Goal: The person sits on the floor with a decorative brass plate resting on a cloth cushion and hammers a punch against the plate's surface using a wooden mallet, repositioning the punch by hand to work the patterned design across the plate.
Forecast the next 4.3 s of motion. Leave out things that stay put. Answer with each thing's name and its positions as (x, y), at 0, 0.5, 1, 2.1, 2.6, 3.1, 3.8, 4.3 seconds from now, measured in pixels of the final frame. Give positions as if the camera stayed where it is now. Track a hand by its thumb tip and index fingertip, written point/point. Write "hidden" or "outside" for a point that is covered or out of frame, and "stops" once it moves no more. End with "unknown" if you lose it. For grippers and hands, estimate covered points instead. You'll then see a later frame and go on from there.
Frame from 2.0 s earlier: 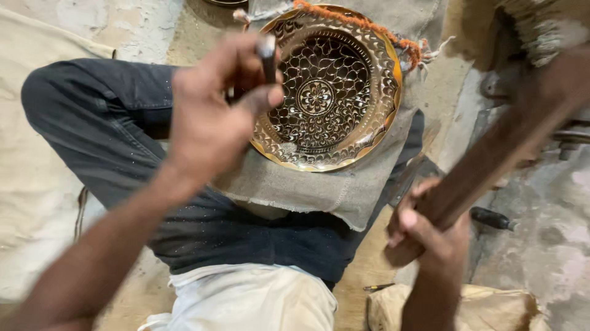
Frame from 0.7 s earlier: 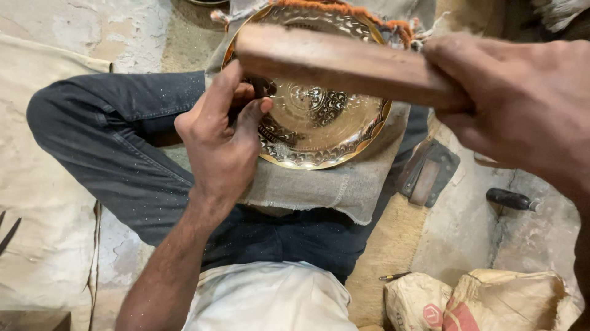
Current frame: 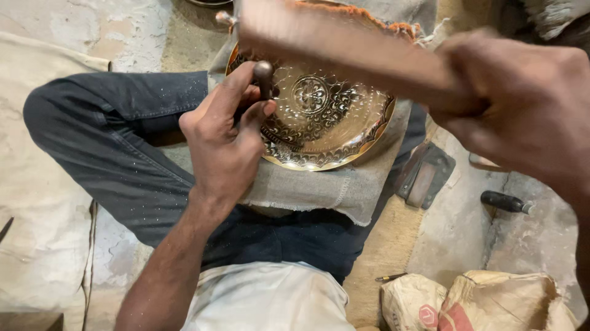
wooden mallet stick: (364, 55) (416, 45) (519, 32) (378, 77) (420, 66) (475, 61) (383, 97) (386, 81)
dark metal punch: (265, 83) (265, 83) (261, 80) (288, 82) (291, 78) (291, 80) (284, 81) (285, 73)
left hand: (260, 101)/(261, 62) (258, 100)/(261, 56) (259, 94)/(255, 58) (281, 92)/(292, 50) (283, 92)/(296, 53) (284, 92)/(299, 55) (276, 91)/(295, 53) (279, 77)/(296, 40)
right hand: (438, 109)/(448, 63) (427, 110)/(459, 57) (432, 76)/(453, 51) (425, 132)/(435, 95) (423, 132)/(461, 101) (415, 140)/(455, 106) (408, 150)/(430, 120) (424, 138)/(446, 105)

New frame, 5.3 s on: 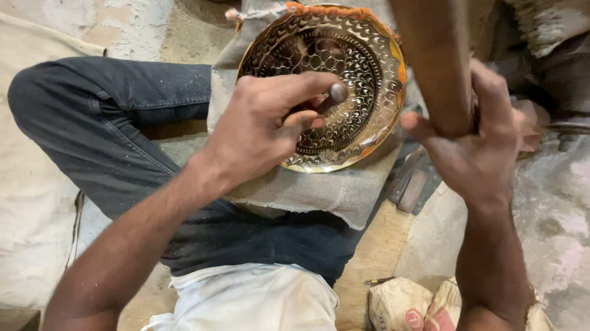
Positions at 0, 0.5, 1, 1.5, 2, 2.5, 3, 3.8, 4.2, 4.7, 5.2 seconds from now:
wooden mallet stick: (438, 55) (504, 88) (421, 98) (379, 93) (454, 88) (370, 96) (402, 113) (411, 208) (420, 207) (374, 213) (424, 233)
dark metal punch: (326, 103) (329, 105) (330, 105) (329, 108) (330, 108) (327, 107) (331, 103) (348, 140) stops
left hand: (318, 115)/(336, 83) (318, 117)/(337, 84) (320, 119)/(329, 97) (315, 118)/(340, 87) (318, 119)/(340, 90) (313, 113)/(339, 88) (318, 108)/(338, 92) (331, 145)/(372, 132) (328, 144)/(370, 132) (325, 146)/(365, 133) (325, 146)/(365, 134)
right hand: (399, 121)/(455, 73) (427, 122)/(470, 85) (417, 137)/(429, 103) (423, 131)/(435, 104) (405, 148)/(449, 110) (413, 148)/(420, 110) (412, 167)/(433, 133) (379, 249)/(392, 231) (376, 251)/(389, 232) (347, 250)/(355, 240) (368, 255)/(369, 238)

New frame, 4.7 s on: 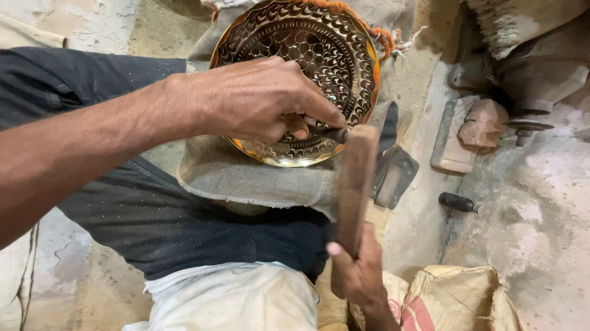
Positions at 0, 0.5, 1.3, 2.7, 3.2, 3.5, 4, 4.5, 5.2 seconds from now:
wooden mallet stick: (353, 207) (401, 224) (387, 194) outside (454, 64) (419, 107) (432, 159) (394, 144) (418, 118)
dark metal punch: (324, 132) (324, 132) (326, 126) outside outside (325, 102) (329, 122) (326, 111) (328, 107)
orange and white cord: (324, 4) (324, 4) (324, 4) (336, 16) (326, 52) stops
left hand: (304, 138)/(344, 124) (304, 137)/(343, 124) (307, 132)/(345, 116) (225, 17)/outside (230, 18)/(229, 0) (313, 120)/(345, 98) (309, 121)/(351, 110) (303, 110)/(340, 97) (305, 104)/(340, 92)
right hand: (327, 245)/(335, 234) (348, 247)/(349, 232) (338, 244)/(345, 231) (427, 45)/outside (412, 88)/(434, 68) (377, 162)/(414, 141) (380, 184)/(408, 156) (388, 179)/(417, 155) (386, 159)/(416, 126)

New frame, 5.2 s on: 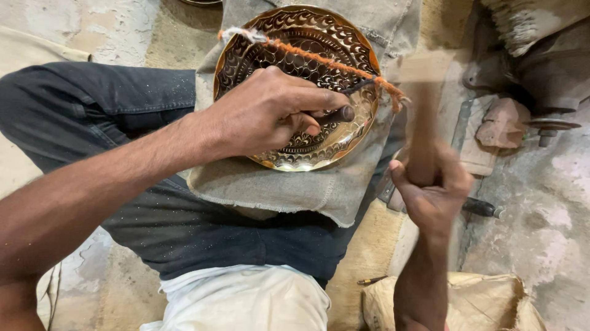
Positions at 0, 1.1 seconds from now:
wooden mallet stick: (424, 124) (474, 120)
left hand: (308, 113)/(342, 101) (318, 129)/(342, 110)
right hand: (393, 165)/(421, 133) (382, 169)/(400, 149)

